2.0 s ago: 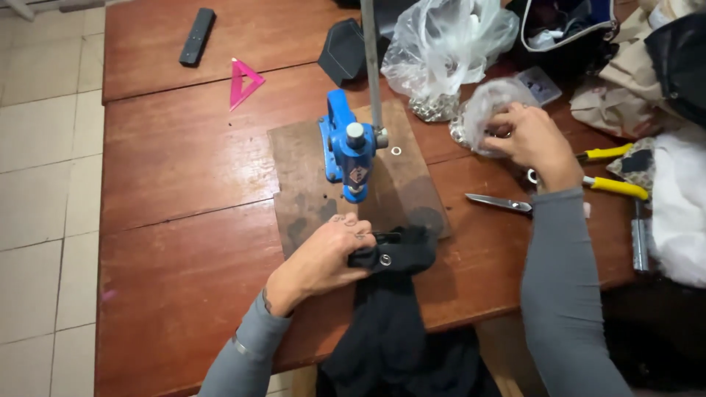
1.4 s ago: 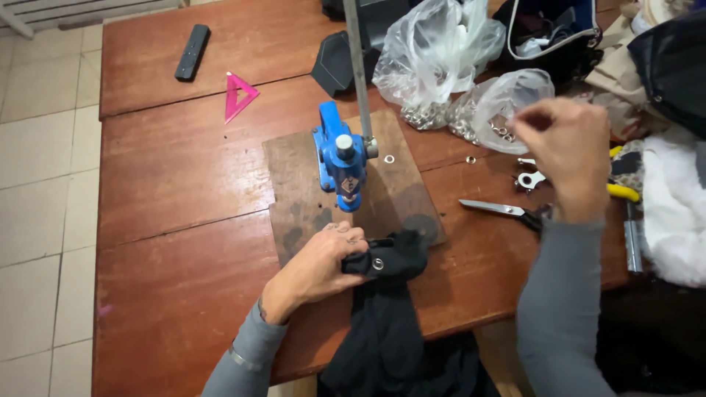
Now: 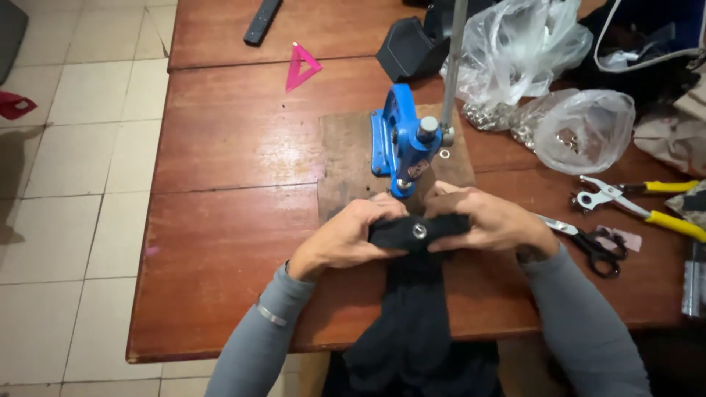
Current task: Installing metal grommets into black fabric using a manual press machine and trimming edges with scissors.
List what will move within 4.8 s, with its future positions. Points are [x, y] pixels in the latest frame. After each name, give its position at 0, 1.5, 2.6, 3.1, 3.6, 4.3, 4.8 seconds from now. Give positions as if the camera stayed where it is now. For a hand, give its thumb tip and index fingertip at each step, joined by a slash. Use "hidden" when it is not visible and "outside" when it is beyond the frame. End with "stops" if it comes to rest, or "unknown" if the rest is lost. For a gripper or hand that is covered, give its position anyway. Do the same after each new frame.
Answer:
black fabric garment: [415, 298] [405, 276] [408, 274] [412, 280] [410, 272] stops
left hand: [401, 254]/[406, 230] [391, 181]/[393, 182] [376, 173]/[373, 165] [389, 174]/[386, 170] [385, 155]/[381, 150] [409, 199]/[402, 176] [404, 193]/[404, 170]
right hand: [431, 251]/[421, 223] [418, 176]/[404, 177] [437, 176]/[441, 167] [430, 169]/[428, 167] [431, 153]/[425, 148] [425, 152]/[428, 149] [417, 194]/[421, 179]

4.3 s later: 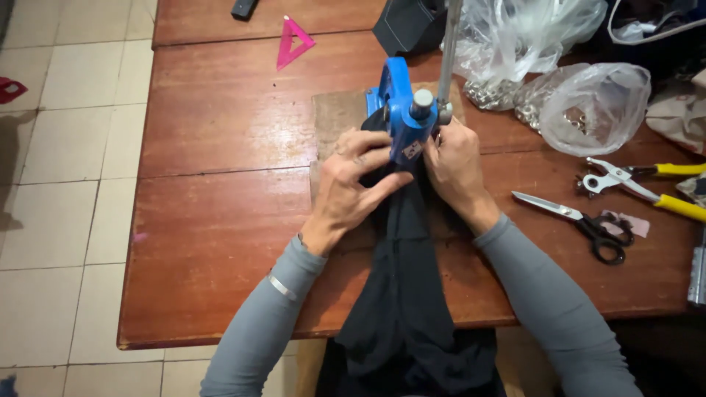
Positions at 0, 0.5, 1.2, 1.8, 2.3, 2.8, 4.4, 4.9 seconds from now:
black fabric garment: [406, 254] [409, 253] [406, 250] [406, 254] [400, 256] [398, 259] [395, 245] [406, 259]
metal lever of the blue press: [450, 46] [450, 46] [450, 46] [450, 46] [450, 46] [450, 46] [436, 181] [463, 207]
silver grommet ring: [445, 128] [445, 128] [445, 128] hidden hidden [397, 167] hidden hidden
right hand: [421, 127]/[424, 124] [412, 171]/[416, 155] [416, 171]/[416, 156] [449, 130]/[469, 121] [410, 166]/[406, 155] [406, 168]/[401, 154] [452, 364]/[475, 349] [475, 309]/[473, 321]

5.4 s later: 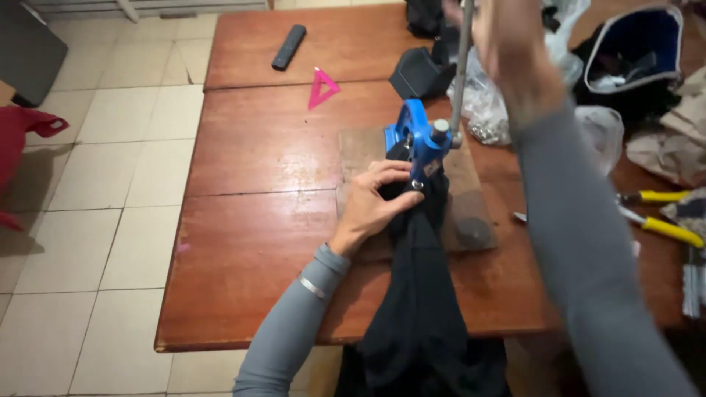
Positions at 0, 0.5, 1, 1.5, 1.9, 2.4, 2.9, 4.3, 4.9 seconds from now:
black fabric garment: [417, 276] [416, 271] [423, 268] [421, 279] [423, 323] [424, 327] [419, 330] [419, 302] [422, 292]
metal lever of the blue press: [468, 168] [465, 78] stops
silver grommet ring: [417, 184] [416, 190] [423, 193] [422, 218] [405, 305] [408, 305] [407, 311] [408, 248] [407, 230]
left hand: [415, 196]/[412, 174] [417, 196]/[403, 156] [407, 186]/[410, 169] [415, 208]/[423, 193] [405, 289]/[408, 272] [404, 298]/[405, 281] [407, 301]/[406, 286] [406, 233]/[414, 216] [403, 214]/[404, 201]

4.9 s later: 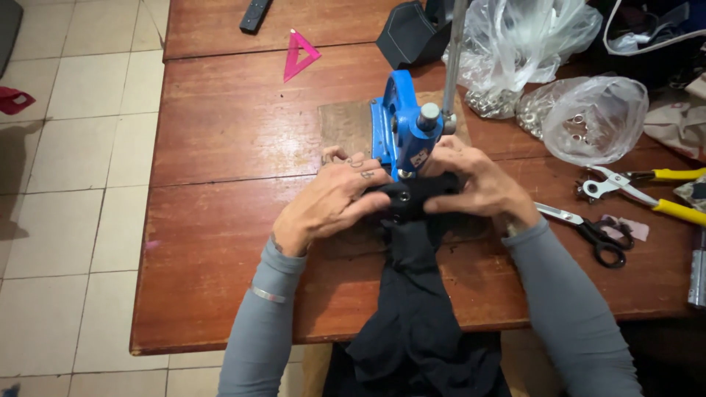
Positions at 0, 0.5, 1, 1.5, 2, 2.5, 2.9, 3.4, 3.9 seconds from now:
black fabric garment: [413, 287] [410, 280] [410, 276] [413, 266] stops
silver grommet ring: [395, 218] [394, 219] [394, 220] [395, 212] [395, 212] [398, 213] [399, 208] [397, 209] [406, 206]
left hand: [388, 203]/[389, 186] [389, 187]/[388, 174] [389, 164]/[392, 159] [371, 147]/[369, 132] [392, 165]/[389, 157] [390, 142]/[386, 141] [381, 132]/[376, 122] [382, 174]/[377, 167] [382, 155]/[380, 156]
right hand: [428, 206]/[426, 181] [423, 193]/[428, 174] [421, 172]/[408, 155] [428, 148]/[426, 126] [417, 172]/[419, 156] [423, 140]/[414, 132] [429, 134]/[430, 119] [422, 173]/[425, 161] [429, 165]/[432, 170]

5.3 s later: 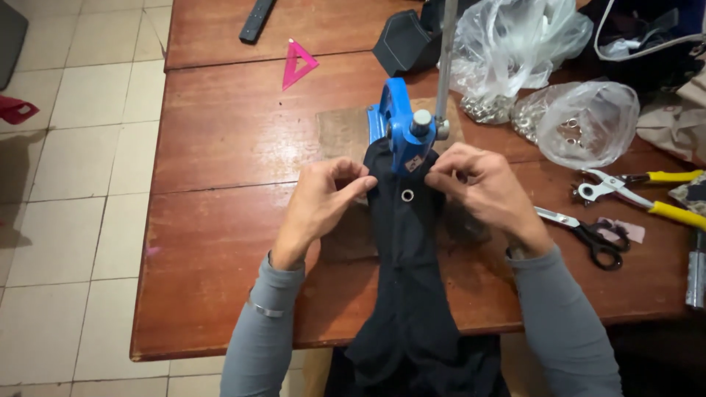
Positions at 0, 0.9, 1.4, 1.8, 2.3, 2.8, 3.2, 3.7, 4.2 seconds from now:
black fabric garment: [408, 267] [398, 259] [396, 257] [403, 259] stops
silver grommet ring: [407, 195] [390, 146] [381, 146] [390, 157] [389, 154] [390, 154] [392, 159] [389, 157] hidden
left hand: [372, 182]/[366, 183] [348, 158]/[342, 159] [357, 159]/[347, 152] [390, 200]/[378, 196] [376, 179]/[375, 186] [370, 168]/[369, 176] [379, 175]/[375, 161] [400, 187]/[390, 166] [401, 190]/[392, 169]
right hand: [428, 182]/[432, 181] [422, 144]/[412, 149] [434, 159]/[438, 158] [417, 200]/[421, 198] [424, 176]/[426, 185] [422, 168]/[419, 178] [416, 170]/[422, 177] stops

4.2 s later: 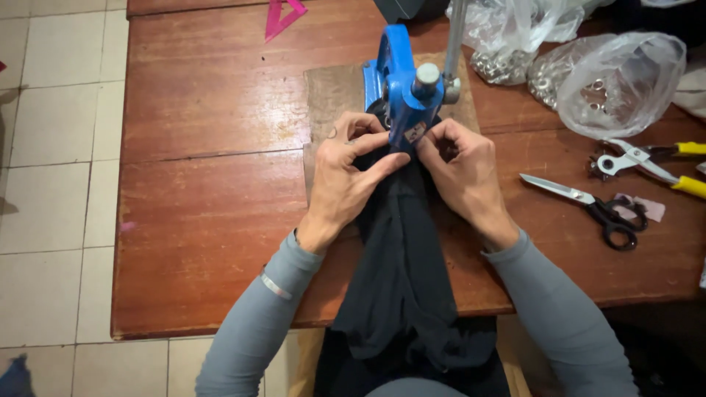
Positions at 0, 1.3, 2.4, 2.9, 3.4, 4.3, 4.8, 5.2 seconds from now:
black fabric garment: [402, 237] [397, 244] [392, 251] [395, 248] [394, 243] [395, 241] [403, 250] [398, 246]
metal lever of the blue press: [456, 33] [456, 33] [456, 33] [456, 33] outside [466, 189] outside outside
right hand: [422, 139]/[428, 146] [469, 79]/[483, 78] [399, 152]/[398, 139] [409, 155]/[409, 137] [705, 69]/[693, 46] [433, 308]/[460, 334] outside [441, 131]/[435, 117]

